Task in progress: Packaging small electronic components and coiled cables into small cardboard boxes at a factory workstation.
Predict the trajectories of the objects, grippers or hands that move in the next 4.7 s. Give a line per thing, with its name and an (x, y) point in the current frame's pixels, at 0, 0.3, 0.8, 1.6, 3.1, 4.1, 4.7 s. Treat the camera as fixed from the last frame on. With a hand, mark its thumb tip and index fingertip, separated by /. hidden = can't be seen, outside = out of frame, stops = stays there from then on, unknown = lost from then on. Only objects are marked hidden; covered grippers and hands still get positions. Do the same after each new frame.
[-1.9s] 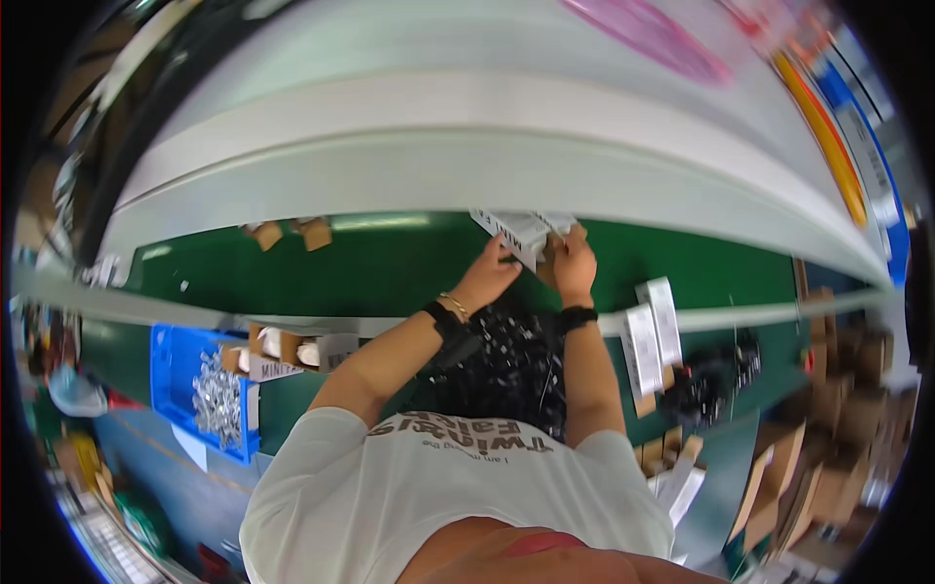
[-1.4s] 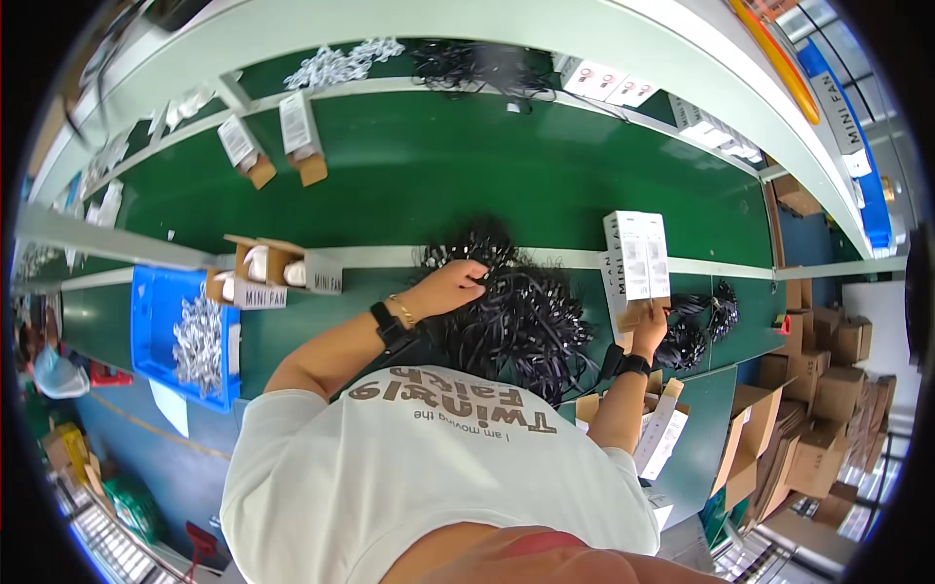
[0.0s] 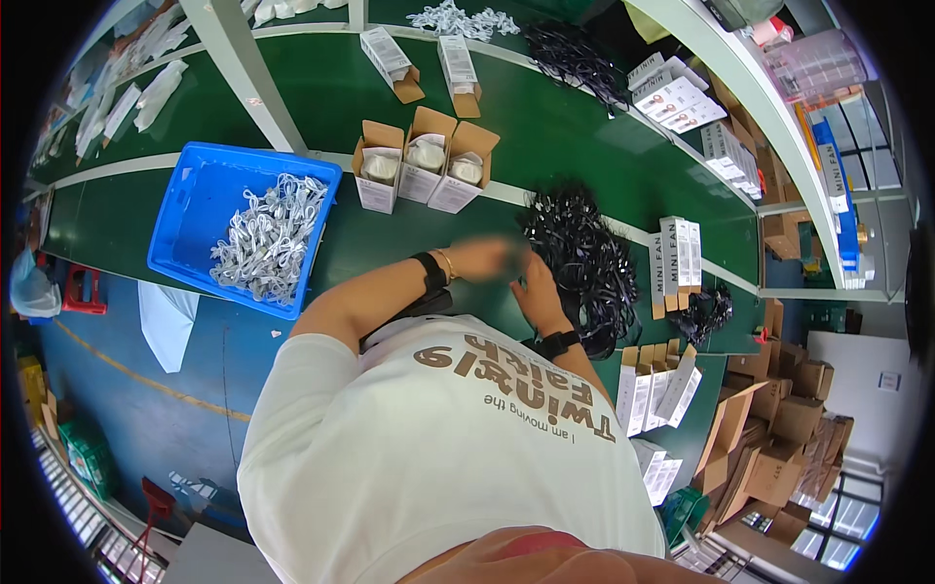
black lanyard: (523, 263) (504, 228) (484, 273) (482, 254) (474, 245) (467, 253) (506, 214)
coiled white cable: hidden hidden hidden hidden (268, 231) (459, 251) (521, 209)
left hand: (494, 270)/(497, 256) (401, 157)/(413, 155) (429, 243)/(436, 198) (408, 235)/(426, 228) (281, 232)/(279, 225) (449, 240)/(447, 232) (490, 241)/(490, 227)
right hand: (514, 282)/(520, 252) (568, 281)/(567, 267) (732, 281)/(715, 250) (601, 276)/(584, 277) (486, 220)/(474, 217) (479, 254)/(473, 241) (505, 215)/(497, 197)

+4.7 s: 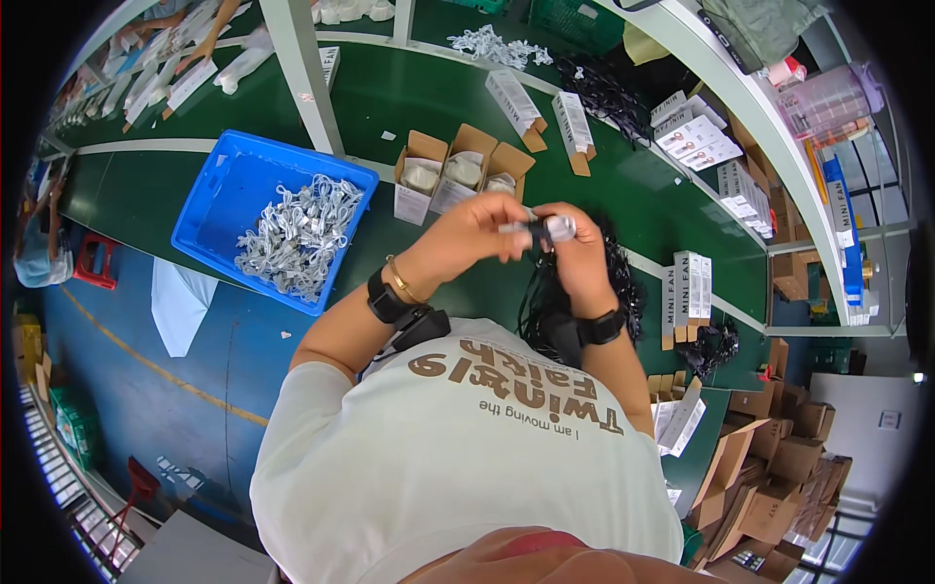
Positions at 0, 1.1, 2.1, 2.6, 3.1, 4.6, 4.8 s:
black lanyard: (538, 232) (527, 249) hidden hidden hidden hidden hidden
coiled white cable: (552, 228) (529, 256) hidden hidden hidden hidden hidden
open mini fan box: (503, 177) (517, 224) (528, 247) (565, 260) (638, 313) (637, 402) (637, 422)
left hand: (523, 255)/(523, 242) (505, 244)/(515, 194) (502, 268)/(517, 217) (543, 270)/(560, 229) (629, 316)/(640, 279) (543, 256)/(538, 234) (529, 267)/(528, 248)
right hand: (536, 233)/(530, 216) (527, 253)/(529, 245) (520, 280)/(519, 274) (566, 306)/(581, 273) (676, 412)/(703, 416) (653, 385)/(668, 374) (626, 337)/(633, 326)

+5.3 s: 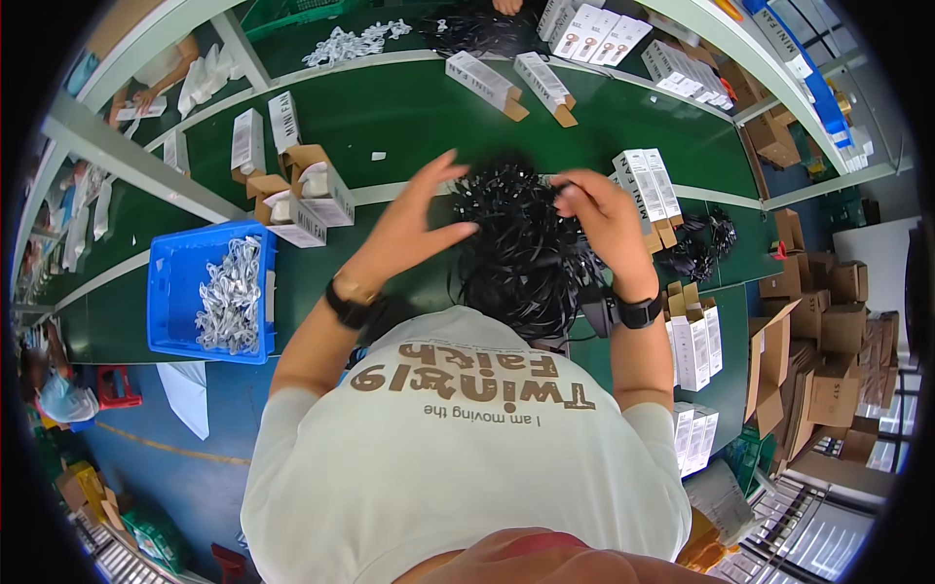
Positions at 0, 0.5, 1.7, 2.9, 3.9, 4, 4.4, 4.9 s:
open mini fan box: (320, 187) (320, 187) (320, 187) (320, 187) (329, 182) (341, 187) (372, 213) (388, 220)
black lanyard: (546, 182) (492, 158) (322, 253) (378, 243) (384, 235) (385, 235) (386, 232) hidden
coiled white cable: hidden hidden hidden (391, 267) (386, 240) (385, 238) (384, 230) hidden
left hand: (468, 224)/(459, 164) (362, 198)/(393, 185) (260, 271)/(265, 261) (367, 267)/(366, 258) (335, 258)/(317, 216) (341, 255)/(322, 211) (382, 231)/(374, 186) (398, 251)/(395, 204)
right hand: (571, 189)/(557, 181) (658, 106)/(623, 92) (340, 202)/(335, 223) (382, 242)/(375, 229) (339, 189)/(335, 172) (354, 204)/(345, 189) (386, 242)/(384, 227) (395, 227)/(397, 225)

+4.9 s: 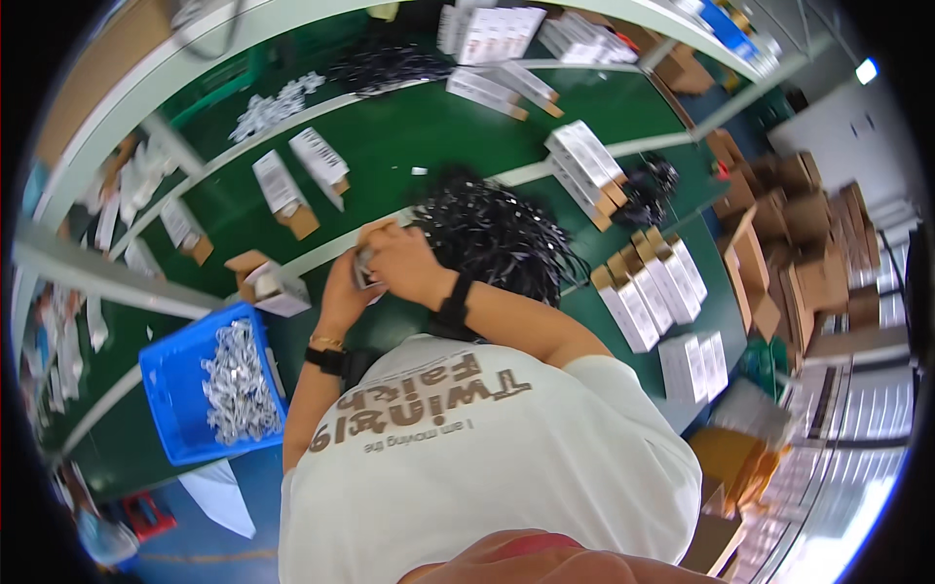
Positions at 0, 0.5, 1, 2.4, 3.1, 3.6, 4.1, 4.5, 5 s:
open mini fan box: (368, 263) (361, 245) (621, 256) hidden hidden hidden hidden hidden hidden
black lanyard: hidden hidden hidden (476, 162) (381, 243) (316, 314) (357, 301) (345, 307) (337, 319)
coiled white cable: hidden hidden hidden hidden hidden hidden (247, 360) (290, 317) (334, 304)
left hand: (385, 288)/(369, 246) (378, 255)/(359, 227) (429, 266)/(419, 240) (503, 218)/(496, 156) (335, 298)/(336, 300) (290, 342)/(294, 341) (254, 356)/(250, 358) (276, 329)/(271, 317) (323, 307)/(318, 303)
right hand: (377, 267)/(378, 265) (395, 276)/(388, 237) (623, 280)/(640, 238) (482, 150)/(467, 159) (484, 147)/(489, 118) (322, 294)/(321, 296) (361, 268)/(346, 273) (326, 288)/(316, 284) (348, 315)/(354, 315)

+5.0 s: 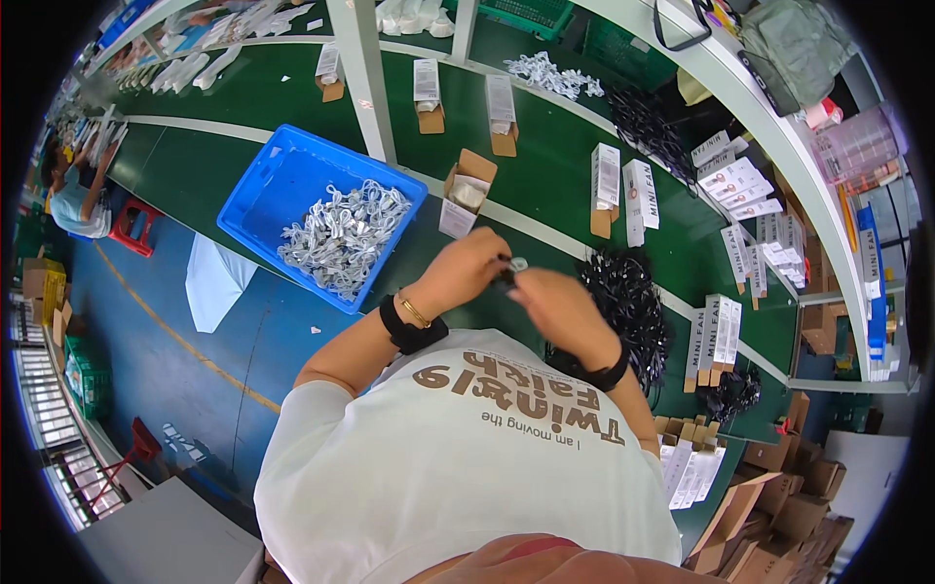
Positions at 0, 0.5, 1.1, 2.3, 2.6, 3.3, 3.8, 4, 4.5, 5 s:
open mini fan box: (466, 194) (466, 194) (466, 194) (489, 210) (488, 210) (643, 302) (663, 473) (659, 469) hidden hidden
black lanyard: (507, 277) (516, 271) (464, 254) (477, 221) hidden hidden hidden hidden hidden hidden
pile of black lanyards: (621, 314) (621, 314) (621, 314) (621, 314) (621, 314) (621, 314) (610, 333) (613, 333) (592, 314) (590, 310)
pair of white mini fan boxes: (624, 194) (624, 194) (624, 194) (624, 194) (624, 194) (624, 194) (624, 194) (624, 194) (624, 194) (698, 242)
left hand: (503, 259)/(505, 252) (506, 265)/(510, 258) (462, 238)/(460, 237) (478, 238)/(486, 198) (472, 238)/(479, 202) (595, 304)/(603, 281) (605, 303)/(606, 274) (584, 321)/(593, 316) (580, 320)/(576, 317) (582, 217)/(582, 209)
right hand: (520, 284)/(521, 288) (506, 274)/(507, 280) (474, 262)/(476, 250) (492, 229)/(491, 225) (482, 219)/(484, 213) (613, 332)/(666, 326) (655, 430)/(684, 427) (640, 352)/(666, 352) (653, 284)/(655, 271) (673, 259)/(680, 258)

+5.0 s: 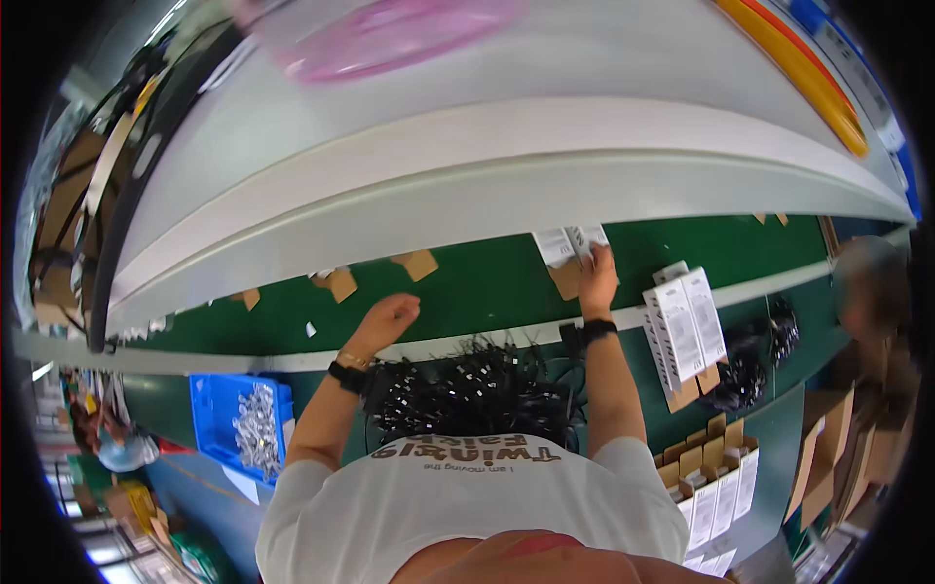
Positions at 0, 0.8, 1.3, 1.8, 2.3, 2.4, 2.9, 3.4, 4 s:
pair of white mini fan boxes: (571, 248) (569, 262) (391, 419) (365, 387) (292, 408) stops
open mini fan box: (415, 263) (344, 255) (259, 429) (268, 397) (252, 399) stops
open mini fan box: (335, 280) (335, 280) (335, 280) (335, 280) (335, 280) (335, 280) (409, 221) (438, 249) (389, 471)
open mini fan box: (247, 298) (247, 298) (247, 298) (247, 298) (247, 298) (247, 298) (287, 250) (305, 243) (241, 356)
left hand: (418, 313)/(417, 302) (313, 241)/(314, 242) (250, 413)/(248, 415) (268, 377)/(265, 379) (254, 381)/(251, 374) (241, 363)/(240, 355) (301, 257)/(303, 255) (273, 244)/(273, 243) (162, 411)/(158, 412)
right hand: (586, 257)/(596, 248) (591, 279)/(591, 273) (418, 415)/(408, 415) (371, 392)/(365, 389) (301, 407)/(293, 408) (308, 365)/(295, 360) (429, 232)/(434, 235) (447, 261)/(457, 259) (437, 480)/(435, 483)

